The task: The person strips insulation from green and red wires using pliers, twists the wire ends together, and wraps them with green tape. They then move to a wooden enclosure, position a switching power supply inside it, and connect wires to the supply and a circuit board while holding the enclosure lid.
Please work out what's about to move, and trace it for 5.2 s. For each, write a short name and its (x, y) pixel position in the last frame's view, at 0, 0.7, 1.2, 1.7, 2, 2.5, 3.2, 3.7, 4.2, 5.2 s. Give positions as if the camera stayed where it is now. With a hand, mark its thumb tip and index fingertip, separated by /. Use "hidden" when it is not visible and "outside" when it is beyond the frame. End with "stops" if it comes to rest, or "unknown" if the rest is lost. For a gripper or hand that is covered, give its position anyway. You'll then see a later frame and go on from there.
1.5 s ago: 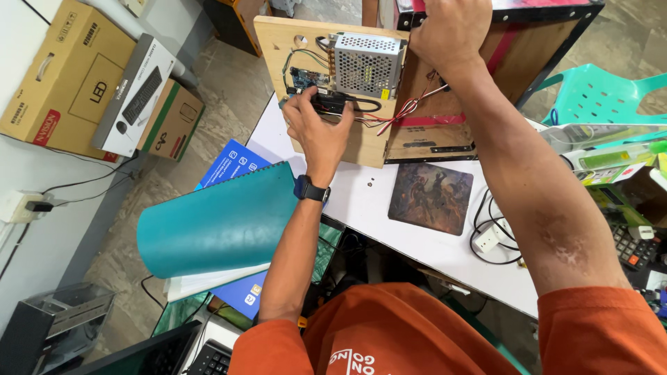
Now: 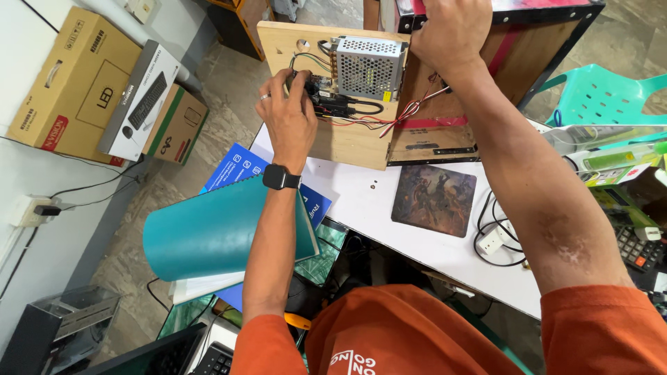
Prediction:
wooden enclosure with red top: (492, 75) (492, 76) (492, 76) (492, 75) (492, 76) (491, 75) (491, 74) (488, 74) (491, 74) (490, 90)
plywood lid with power supply and circuit board: (336, 95) (336, 95) (336, 96) (336, 96) (336, 97) (335, 97) (336, 95) (334, 95) (335, 97) (331, 153)
left hand: (304, 97)/(307, 73) (298, 95)/(308, 74) (299, 98)/(308, 77) (299, 99)/(309, 76) (299, 100)/(308, 76) (299, 101)/(308, 77) (299, 95)/(292, 72) (302, 75)/(304, 69) (300, 62)/(302, 63) (411, 118)/(409, 101)
right hand: (432, 22)/(428, 11) (435, 22)/(429, 11) (431, 24)/(431, 17) (435, 24)/(428, 11) (435, 23)/(428, 9) (434, 20)/(426, 8) (435, 17)/(423, 0) (432, 19)/(423, 2) (434, 21)/(422, 4) (416, 115)/(425, 89)

